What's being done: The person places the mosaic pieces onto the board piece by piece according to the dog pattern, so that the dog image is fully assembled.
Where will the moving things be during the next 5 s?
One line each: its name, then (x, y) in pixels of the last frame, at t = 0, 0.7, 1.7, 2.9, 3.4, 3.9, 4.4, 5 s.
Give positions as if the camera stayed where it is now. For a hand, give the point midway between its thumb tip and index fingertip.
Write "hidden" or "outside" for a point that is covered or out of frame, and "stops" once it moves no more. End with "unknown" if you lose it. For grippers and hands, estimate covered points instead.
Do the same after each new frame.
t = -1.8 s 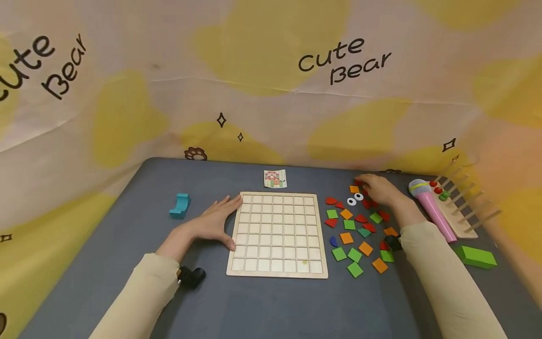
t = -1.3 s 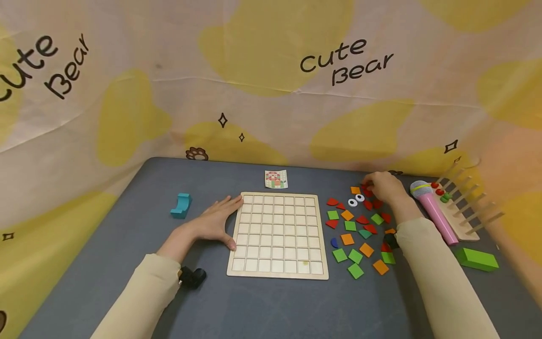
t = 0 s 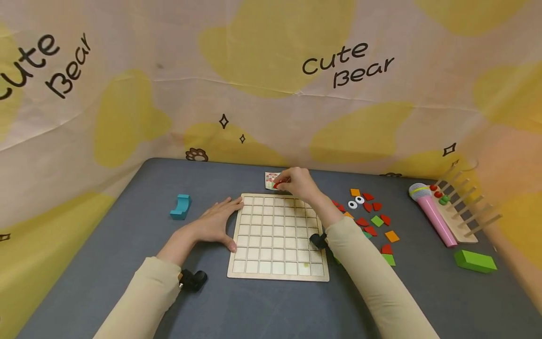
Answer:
red quarter-circle tile: (278, 185) (258, 200) stops
right hand: (272, 186) (255, 196) (255, 200) (300, 184) (340, 184) (351, 188) stops

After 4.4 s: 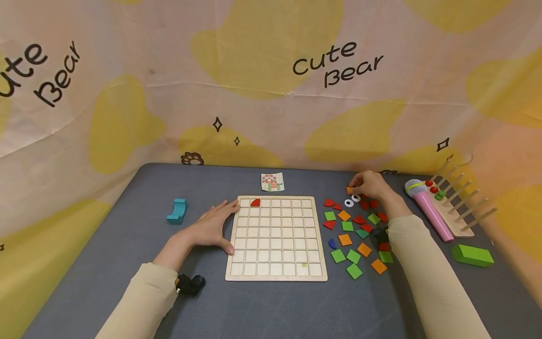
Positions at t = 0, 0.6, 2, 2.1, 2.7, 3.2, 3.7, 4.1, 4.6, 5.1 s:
orange square tile: (351, 190) (352, 189) (277, 194) (271, 195) (264, 201) stops
right hand: (347, 190) (349, 189) (271, 195) (267, 195) (261, 199) (261, 201) (261, 201) (264, 198) (308, 181) (347, 183)

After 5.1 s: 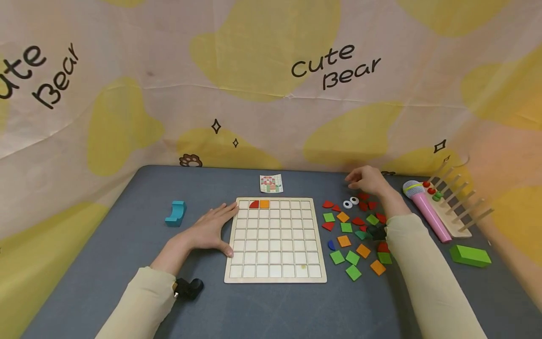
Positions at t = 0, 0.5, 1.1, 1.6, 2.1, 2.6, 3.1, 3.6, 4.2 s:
red quarter-circle tile: (362, 196) (362, 196) (361, 195) (361, 194) (344, 182) (301, 187) (278, 195) (275, 201) (273, 205)
right hand: (345, 184) (359, 194) (360, 196) (359, 194) (341, 186) (298, 187) (274, 193) (270, 200) (268, 203)

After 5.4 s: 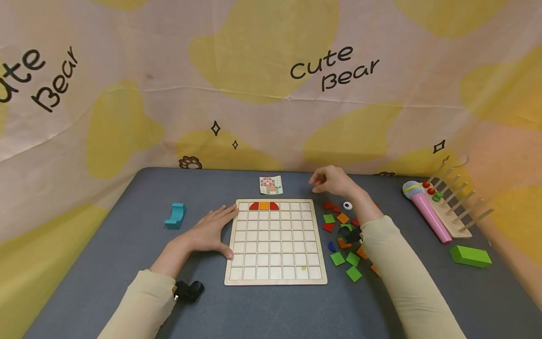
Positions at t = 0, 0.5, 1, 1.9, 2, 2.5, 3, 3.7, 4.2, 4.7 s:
red quarter-circle tile: (329, 205) (329, 205) (327, 206) (325, 204) (324, 203) (301, 197) (269, 196) (240, 214) stops
right hand: (309, 188) (321, 201) (322, 205) (320, 206) (319, 204) (295, 197) (264, 201) (238, 212) stops

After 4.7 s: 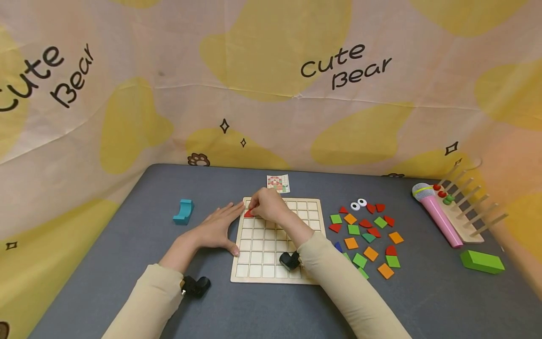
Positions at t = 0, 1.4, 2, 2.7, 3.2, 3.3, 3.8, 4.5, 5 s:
green square tile: (335, 218) (335, 218) (335, 219) (333, 218) (319, 211) (313, 209) (279, 214) (250, 217) (248, 222)
right hand: (246, 212) (323, 206) (332, 220) (329, 217) (313, 210) (307, 209) (273, 210) (246, 215) (245, 219)

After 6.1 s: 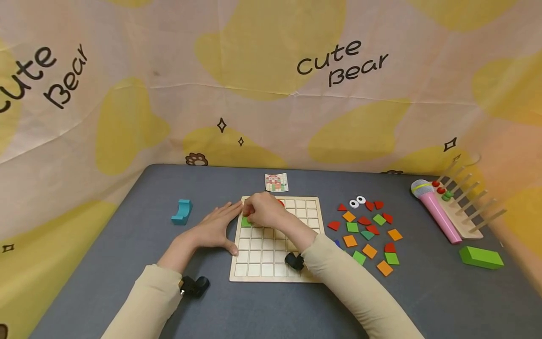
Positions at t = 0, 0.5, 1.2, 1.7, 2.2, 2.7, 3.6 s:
red quarter-circle tile: (334, 225) (334, 225) (334, 225) (333, 225) (333, 225) (322, 216) (264, 219)
right hand: (244, 217) (283, 203) (327, 223) (331, 228) (331, 228) (317, 218) (262, 216)

